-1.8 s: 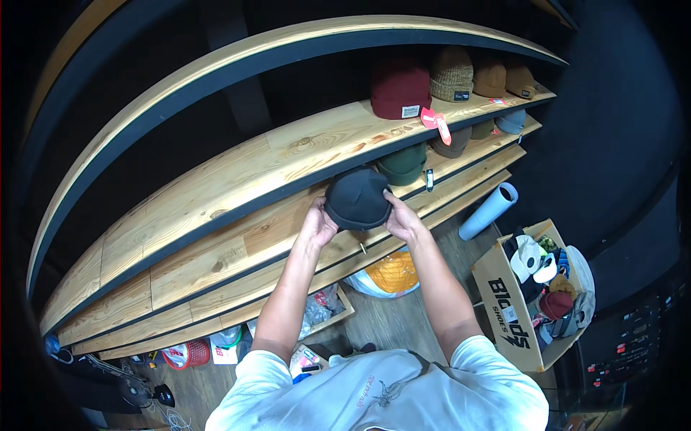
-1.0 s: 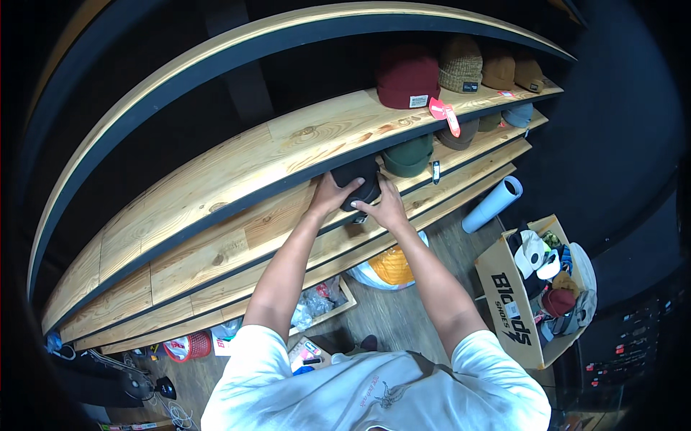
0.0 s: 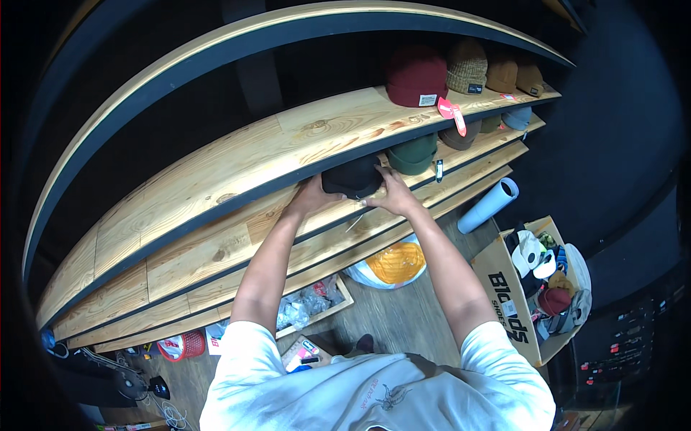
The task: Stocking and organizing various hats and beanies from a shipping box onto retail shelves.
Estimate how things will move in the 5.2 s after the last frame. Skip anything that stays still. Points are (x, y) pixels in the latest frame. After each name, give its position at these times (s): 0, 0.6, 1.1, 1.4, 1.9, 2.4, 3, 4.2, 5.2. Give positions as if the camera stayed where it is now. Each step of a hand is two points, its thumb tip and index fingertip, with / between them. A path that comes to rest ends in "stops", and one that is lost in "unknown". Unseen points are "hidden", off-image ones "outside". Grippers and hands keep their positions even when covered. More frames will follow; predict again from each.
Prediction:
left hand: (347, 200)/(333, 162) (353, 200)/(335, 160) (354, 201)/(323, 159) (352, 200)/(324, 161) (350, 197)/(328, 163) (348, 204)/(324, 167) (347, 199)/(325, 165) (352, 202)/(331, 165) (330, 201)/(323, 183)
right hand: (367, 205)/(381, 167) (358, 227)/(381, 210) (395, 198)/(389, 188) (386, 184)/(379, 178) (386, 189)/(389, 181) (373, 167)/(373, 164) (388, 174)/(390, 173) (354, 166)/(367, 151) (372, 190)/(382, 180)

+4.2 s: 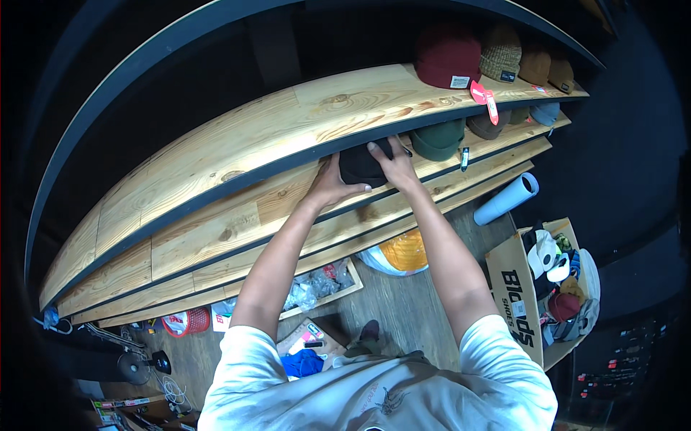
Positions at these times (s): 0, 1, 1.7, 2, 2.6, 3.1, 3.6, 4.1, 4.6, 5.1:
black ribbed beanie: hidden hidden hidden hidden hidden (543, 288) (539, 286) (563, 288) (570, 293) (531, 321)
left hand: (367, 185)/(345, 144) (343, 183)/(336, 163) (359, 173)/(335, 142) (360, 178)/(348, 147) (453, 218)/(456, 189) (521, 267)/(521, 258) (527, 285)/(524, 282) (551, 285)/(548, 288) (560, 280)/(558, 283) (521, 288)/(532, 290)
right hand: (370, 147)/(384, 131) (388, 174)/(399, 163) (384, 174)/(401, 148) (381, 175)/(398, 148) (465, 210)/(470, 195) (529, 292)/(529, 292) (527, 290)/(533, 291) (547, 301)/(554, 299) (571, 287)/(570, 289) (544, 300)/(540, 288)

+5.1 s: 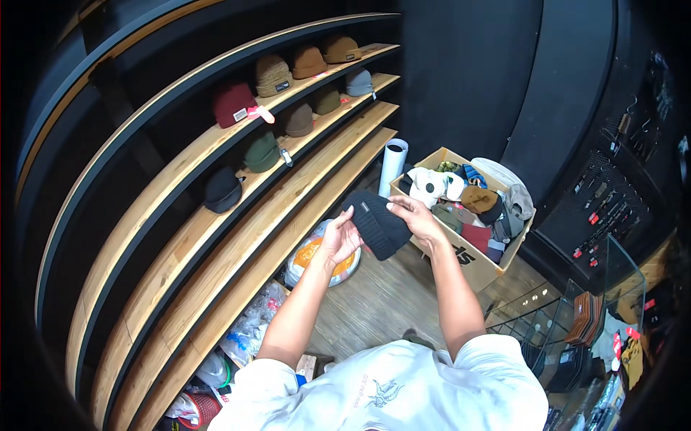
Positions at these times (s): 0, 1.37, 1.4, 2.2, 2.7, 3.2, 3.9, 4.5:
black ribbed beanie: (379, 224) (372, 234) (375, 236) (358, 253) (369, 243) (365, 247) (356, 249) (348, 253)
left hand: (352, 207)/(370, 204) (344, 229)/(361, 223) (344, 229)/(361, 222) (335, 239)/(357, 238) (333, 253)/(331, 241) (351, 241)/(360, 239) (343, 239)/(356, 230) (334, 245)/(347, 234)
right hand: (389, 205)/(387, 200) (373, 232)/(370, 212) (385, 219)/(385, 204) (395, 237)/(394, 241) (375, 221)/(375, 221) (382, 215)/(391, 211) (386, 232)/(388, 216) (373, 236)/(361, 235)

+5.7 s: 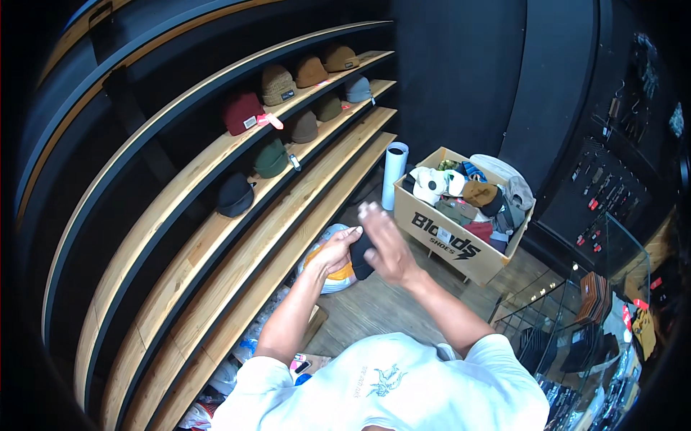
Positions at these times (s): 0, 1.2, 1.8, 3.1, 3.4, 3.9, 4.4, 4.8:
black ribbed beanie: (361, 256) (374, 236) (362, 253) (367, 238) (365, 243) (362, 253) (380, 240) (369, 229)
left hand: (358, 230)/(369, 230) (351, 227)/(368, 225) (358, 227)/(369, 225) (362, 223)/(371, 227) (359, 225)/(367, 230) (360, 230)/(365, 236) (356, 212)/(363, 210) (319, 199)/(353, 196)
right hand: (369, 248)/(370, 214) (396, 218)/(380, 217) (369, 243)/(368, 212) (403, 191)/(409, 174) (393, 226)/(396, 205) (374, 238)/(376, 212) (390, 233)/(384, 227) (378, 255)/(369, 247)

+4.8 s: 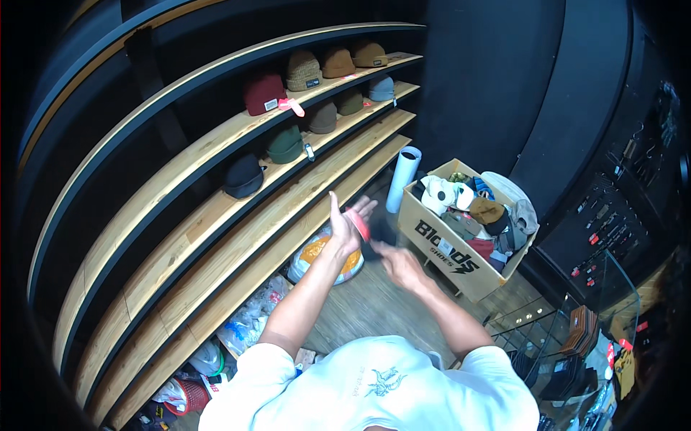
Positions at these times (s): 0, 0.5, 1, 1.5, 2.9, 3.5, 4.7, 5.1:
black ribbed beanie: (378, 232) (375, 226) (393, 215) (379, 238) (364, 269) (384, 238) (373, 251) (375, 239)
left hand: (332, 194)/(366, 196) (333, 195)/(370, 197) (383, 215)/(386, 206) (363, 204)/(382, 214) (347, 203)/(367, 213) (360, 220)/(370, 222) (365, 230)/(377, 229) (360, 232)/(371, 231)
right hand: (383, 259)/(376, 249) (399, 249)/(403, 248) (379, 236)/(383, 211) (394, 233)/(393, 226) (376, 263)/(381, 248) (404, 221)/(401, 220) (387, 253)/(398, 218) (374, 250)/(377, 225)

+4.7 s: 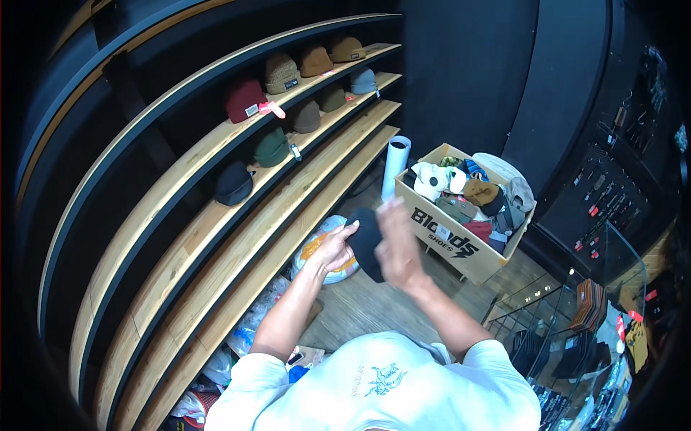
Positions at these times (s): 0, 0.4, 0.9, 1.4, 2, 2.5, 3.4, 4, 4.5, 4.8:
black ribbed beanie: (366, 244) (367, 231) (363, 245) (378, 251) (368, 234) (359, 244) (375, 226) (373, 249) (374, 238) (368, 260)
left hand: (355, 223)/(368, 221) (350, 226)/(362, 223) (340, 230)/(352, 228) (348, 232)/(365, 229) (354, 223)/(368, 223) (351, 228)/(365, 226) (325, 225)/(322, 221) (348, 228)/(368, 230) (344, 235)/(364, 234) (354, 238)/(368, 243)
right hand: (378, 244)/(385, 207) (367, 242)/(368, 217) (383, 223)/(383, 220) (374, 207)/(370, 208) (413, 223)/(418, 208) (361, 248)/(364, 217) (388, 211)/(393, 206) (405, 205)/(407, 188) (353, 270)/(349, 236) (387, 235)/(383, 228)

